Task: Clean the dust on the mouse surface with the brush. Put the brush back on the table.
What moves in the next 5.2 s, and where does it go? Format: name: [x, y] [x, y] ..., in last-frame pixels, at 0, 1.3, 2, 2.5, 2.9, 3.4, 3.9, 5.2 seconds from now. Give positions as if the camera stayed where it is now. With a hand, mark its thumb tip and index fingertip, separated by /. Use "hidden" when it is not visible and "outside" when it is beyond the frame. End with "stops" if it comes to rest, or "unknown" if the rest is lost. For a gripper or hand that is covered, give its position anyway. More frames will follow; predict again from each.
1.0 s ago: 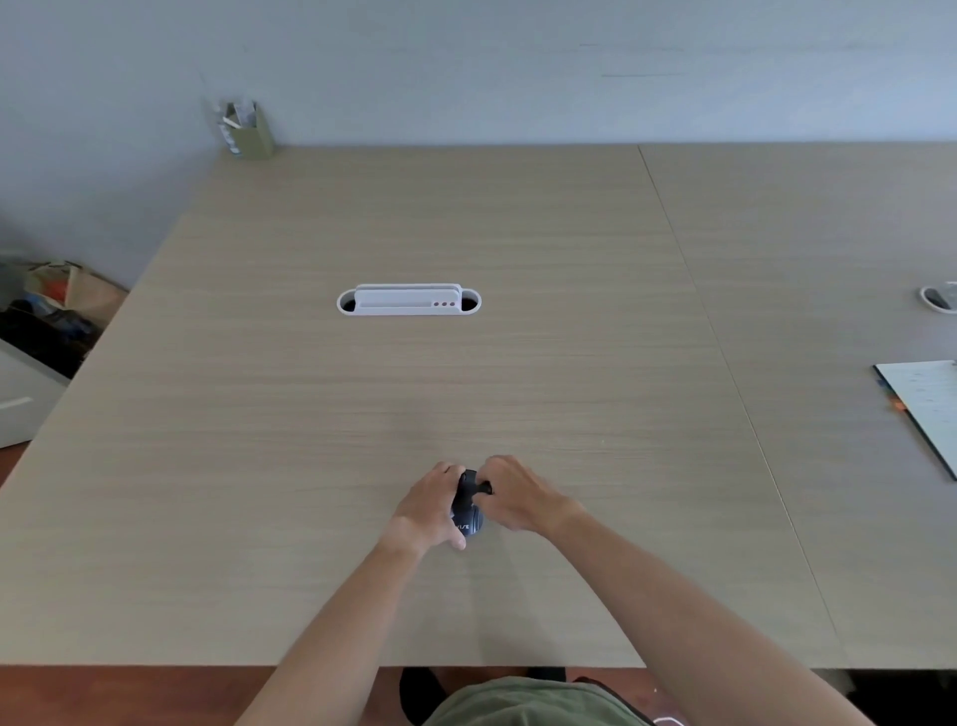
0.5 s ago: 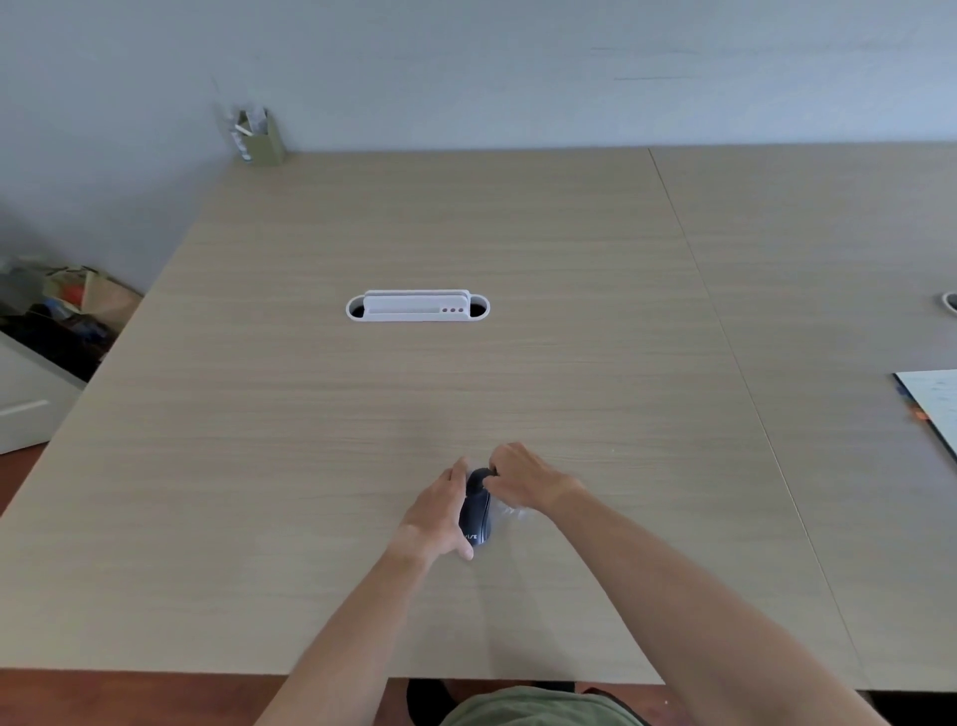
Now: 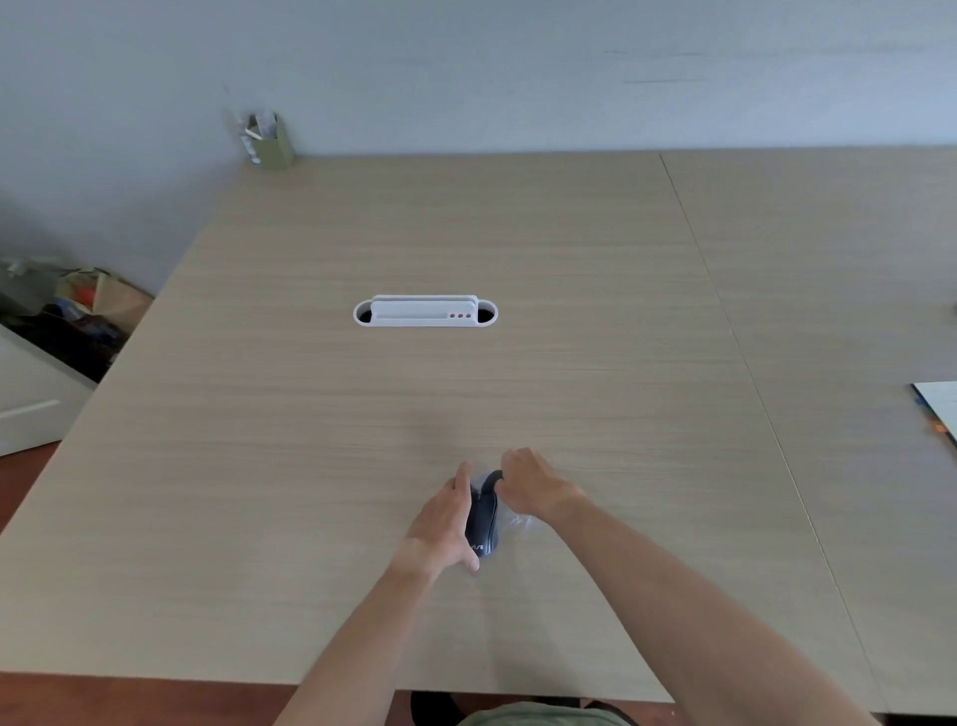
small black-handled brush: [493, 479] [506, 527] [510, 548] [497, 520] [509, 498] [486, 486] [482, 481] [538, 515]
left hand: [478, 569]/[468, 466] [481, 571]/[478, 491] [463, 561]/[497, 499] [486, 553]/[490, 499] [480, 557]/[461, 474] [465, 553]/[458, 467] [439, 541]/[464, 469] [496, 539]/[467, 501]
right hand: [518, 484]/[516, 490] [530, 534]/[544, 543] [529, 554]/[538, 572] [514, 522]/[524, 537] [535, 508]/[537, 512] [514, 487]/[518, 487] [510, 481]/[512, 485] [556, 545]/[558, 549]

